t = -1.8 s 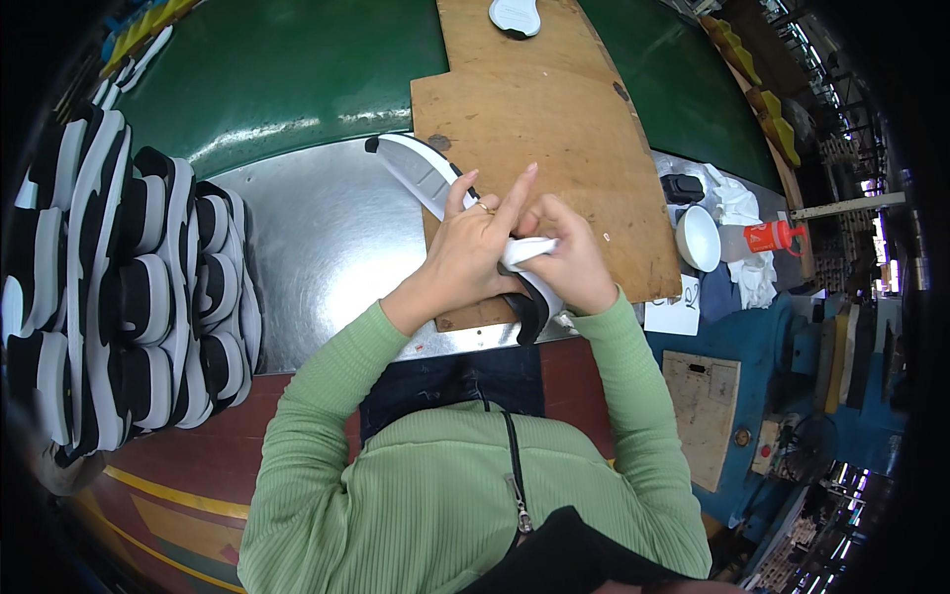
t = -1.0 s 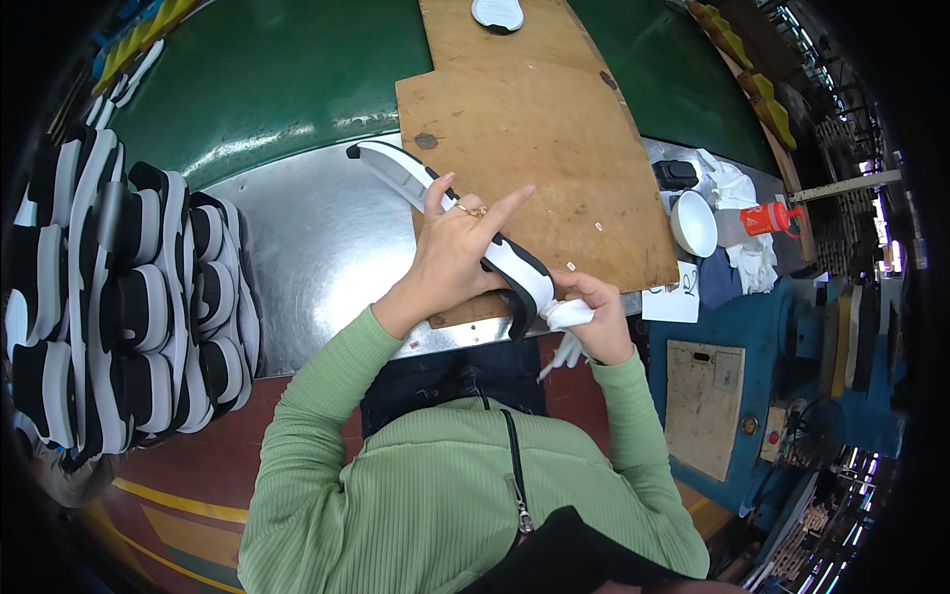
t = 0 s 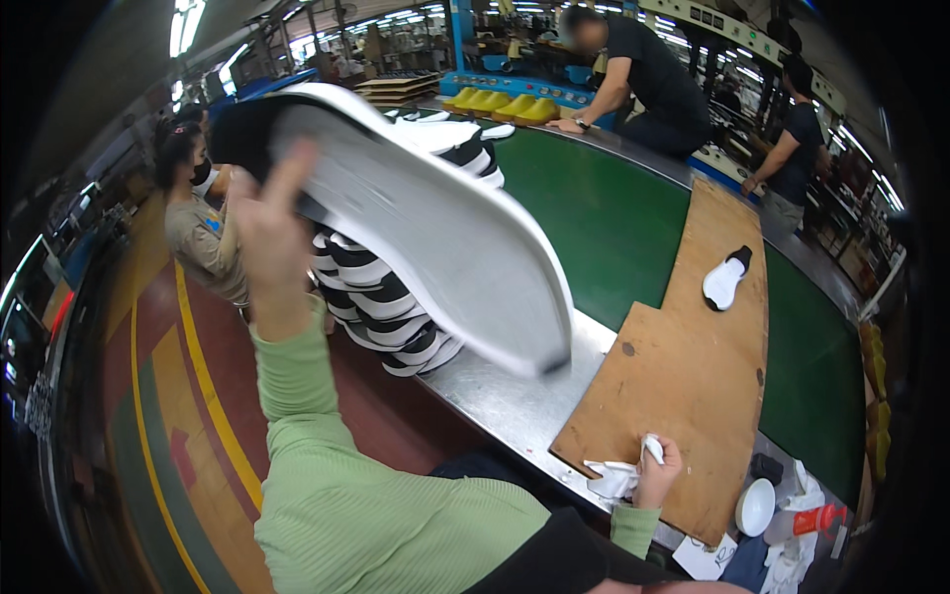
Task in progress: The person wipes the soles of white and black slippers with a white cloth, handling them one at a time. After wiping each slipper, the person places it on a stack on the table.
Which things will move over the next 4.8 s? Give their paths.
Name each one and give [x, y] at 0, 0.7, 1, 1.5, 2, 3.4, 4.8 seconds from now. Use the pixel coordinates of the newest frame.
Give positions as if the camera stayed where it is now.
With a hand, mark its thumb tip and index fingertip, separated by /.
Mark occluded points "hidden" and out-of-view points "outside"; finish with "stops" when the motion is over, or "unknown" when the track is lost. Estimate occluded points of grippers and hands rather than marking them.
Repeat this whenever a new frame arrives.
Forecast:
white and black slipper sole: [416, 223] [321, 189] [319, 190] [370, 157] stops
white and black slipper sole: [724, 279] [724, 279] [724, 279] [724, 279] [724, 279] [609, 422] [642, 437]
white wiping cloth: [626, 469] [627, 468] [625, 469] [633, 472] [648, 507] [747, 514] [660, 497]
left hand: [306, 156]/[299, 139] [283, 148]/[275, 167] [270, 152]/[273, 167] [245, 161]/[254, 164] [635, 314]/[636, 298] [653, 401]/[654, 359] [644, 449]/[674, 427]
right hand: [644, 442]/[646, 440] [638, 445]/[642, 442] [637, 446]/[641, 443] [655, 448]/[656, 444] [679, 473]/[681, 468] [748, 515]/[757, 510] [640, 469]/[668, 452]

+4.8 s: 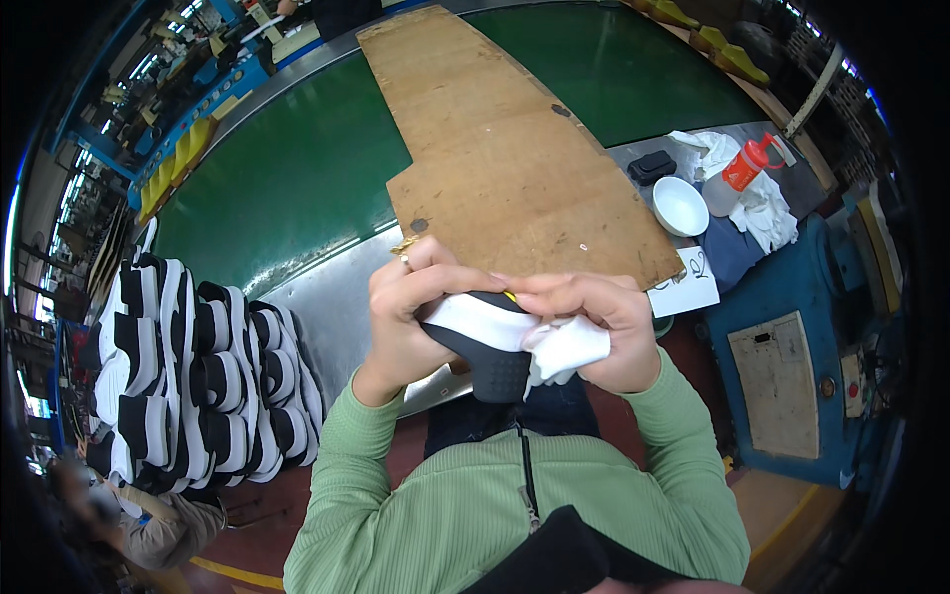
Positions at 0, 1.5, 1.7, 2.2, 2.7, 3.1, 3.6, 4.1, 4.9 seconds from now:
white and black slipper sole: [478, 330] [465, 338] [467, 336] [469, 334] [457, 341] [448, 340] [389, 314] [444, 306] [438, 285]
white wiping cloth: [567, 347] [561, 355] [560, 356] [555, 355] [566, 358] [543, 352] [515, 368] [550, 326] [558, 335]
left hand: [504, 319]/[502, 277] [507, 335]/[501, 297] [503, 335]/[496, 297] [498, 326]/[490, 294] [486, 325]/[471, 292] [480, 313]/[471, 282] [396, 287]/[409, 232] [479, 288]/[468, 245] [516, 321]/[502, 251]
right hand: [519, 346]/[525, 305] [517, 379]/[534, 333] [517, 380]/[528, 333] [512, 380]/[520, 332] [525, 372]/[508, 308] [498, 360]/[494, 304] [482, 371]/[455, 265] [511, 323]/[522, 277] [539, 337]/[547, 320]

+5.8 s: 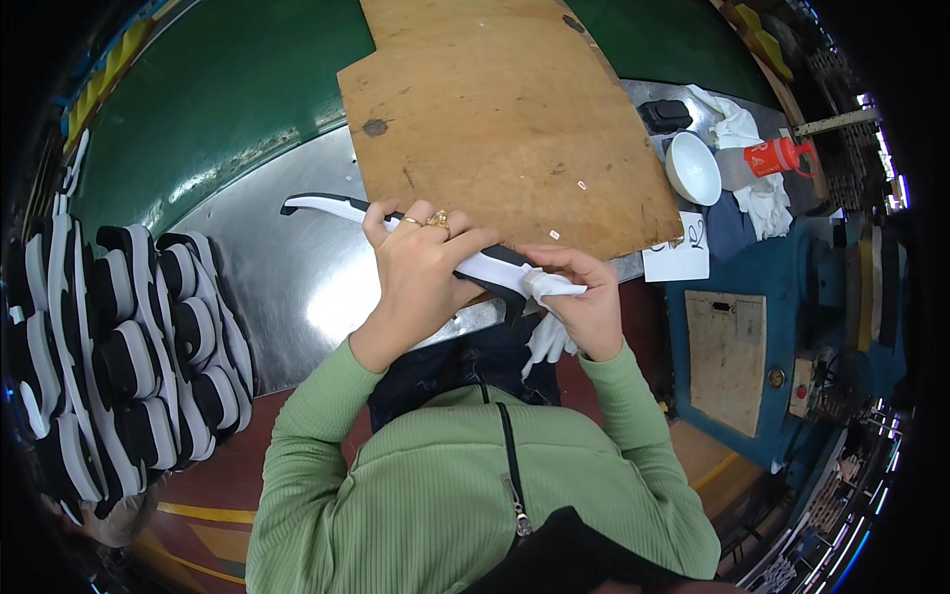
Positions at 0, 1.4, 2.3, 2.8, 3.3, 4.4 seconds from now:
white and black slipper sole: [416, 238] [417, 242] [419, 236] [307, 267] [327, 256] hidden
white wiping cloth: [549, 297] [534, 297] [579, 299] [546, 244] [555, 217] [552, 221]
left hand: [493, 267]/[495, 242] [488, 267]/[494, 248] [466, 254]/[465, 227] [277, 325]/[251, 235] [179, 378]/[207, 267] unknown
right hand: [533, 291]/[528, 257] [518, 289]/[526, 267] [569, 282]/[564, 254] [539, 187]/[540, 180] stops

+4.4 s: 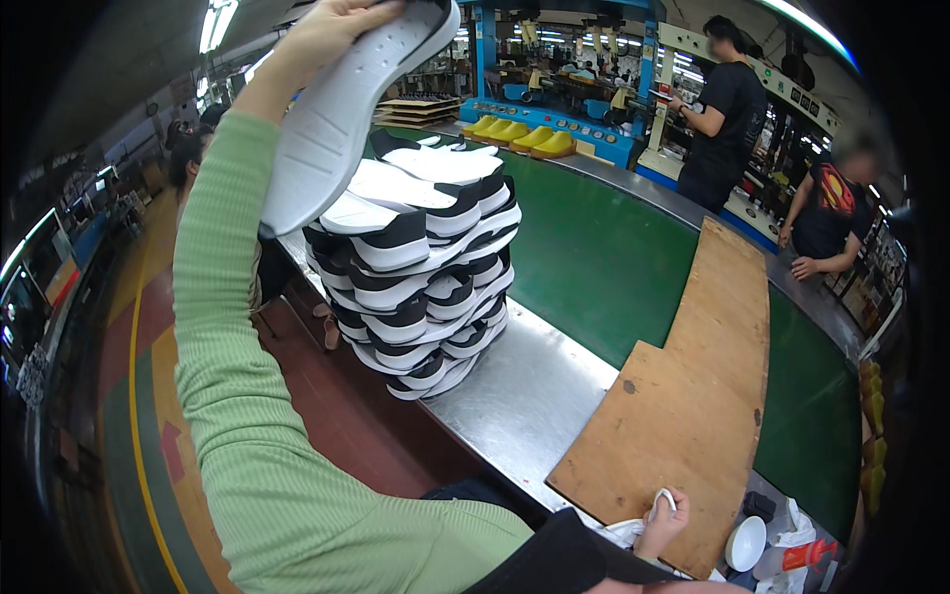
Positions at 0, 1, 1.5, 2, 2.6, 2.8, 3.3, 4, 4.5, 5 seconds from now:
white and black slipper sole: [338, 116] [386, 172] stops
white wiping cloth: [646, 517] [633, 521] [662, 487] [649, 493] [622, 495] [664, 472] [645, 468] [665, 483] [655, 471] [647, 474]
left hand: [394, 11]/[401, 1] [537, 422]/[557, 395] [652, 488]/[662, 464] [673, 464]/[664, 465] [668, 470]/[671, 466] [663, 474]/[671, 465] [662, 466]/[660, 466] [654, 454]/[669, 461] [675, 434]/[682, 428] [671, 425]/[672, 422]
right hand: [662, 494]/[667, 491] [659, 489]/[664, 486] [679, 482]/[692, 475] [677, 506]/[687, 519] [644, 467]/[678, 445] [689, 463]/[694, 460] [657, 475]/[686, 452] [692, 481]/[702, 470] [687, 476]/[686, 470] [689, 476]/[693, 477]

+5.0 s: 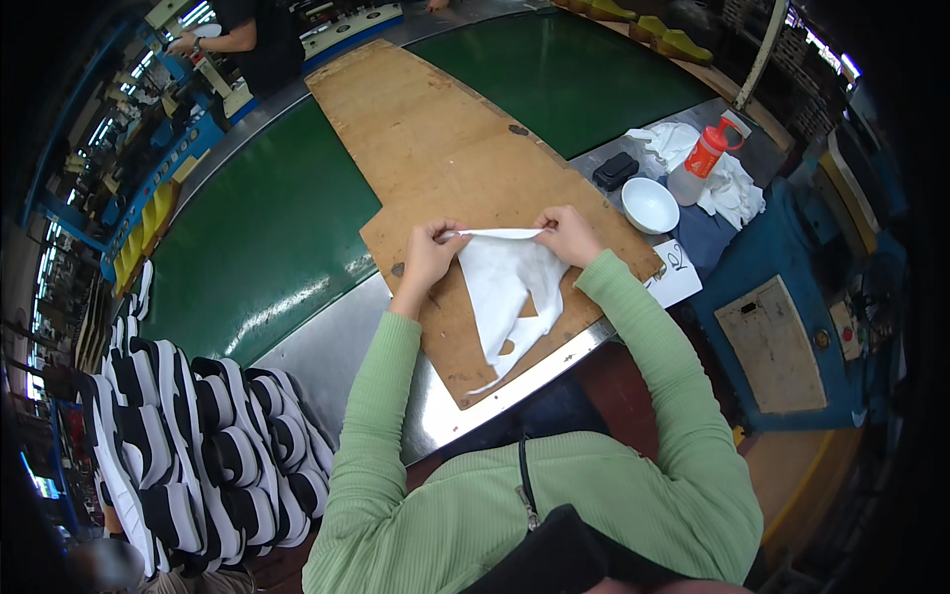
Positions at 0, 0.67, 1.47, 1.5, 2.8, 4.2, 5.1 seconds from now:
white wiping cloth: [508, 282] [505, 314] [501, 309] [501, 310] [562, 256] stops
left hand: [467, 236]/[464, 232] [473, 308]/[467, 290] [468, 249]/[464, 262] [471, 254]/[467, 265] [519, 302]/[513, 294] stops
right hand: [535, 238]/[538, 233] [544, 297]/[546, 287] [512, 278]/[521, 284] [514, 284]/[521, 285] [557, 242]/[553, 249] stops

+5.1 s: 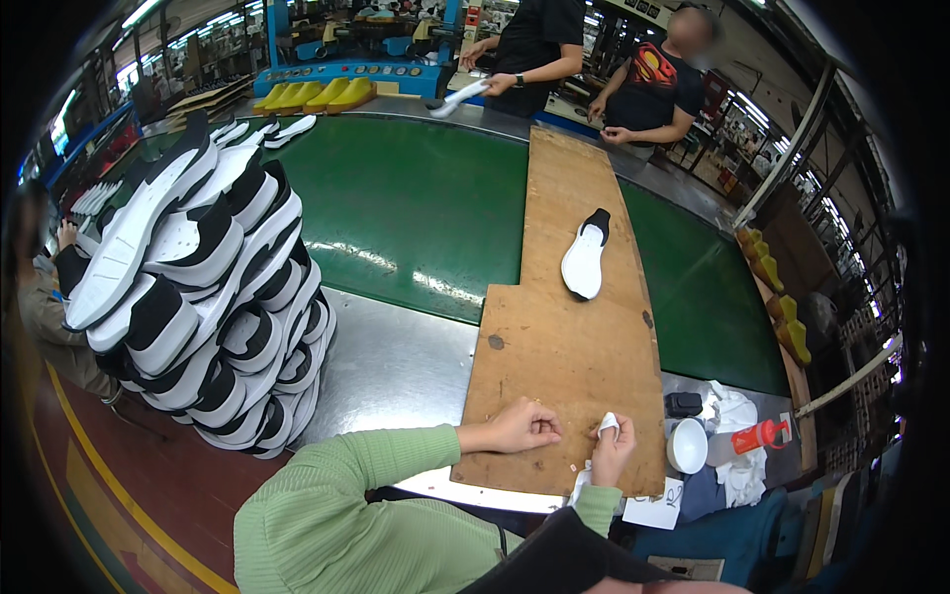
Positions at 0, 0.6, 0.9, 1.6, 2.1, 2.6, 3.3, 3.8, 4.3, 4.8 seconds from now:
white and black slipper sole: [460, 98] [460, 98] [460, 98] [578, 258] [568, 255] [507, 303] [547, 446] [536, 477] [532, 483] [526, 481]
white wiping cloth: [606, 428] [604, 427] [604, 428] [611, 452] [688, 446] [681, 446] [618, 497] [576, 512] [572, 517] [564, 517]
right hand: [607, 419]/[605, 420] [606, 419]/[603, 420] [605, 419]/[603, 419] [624, 426]/[628, 426] [684, 445]/[691, 442] [684, 448]/[692, 437] [621, 474]/[630, 445] [555, 511]/[576, 501] [552, 517]/[570, 505] [548, 516]/[570, 504]

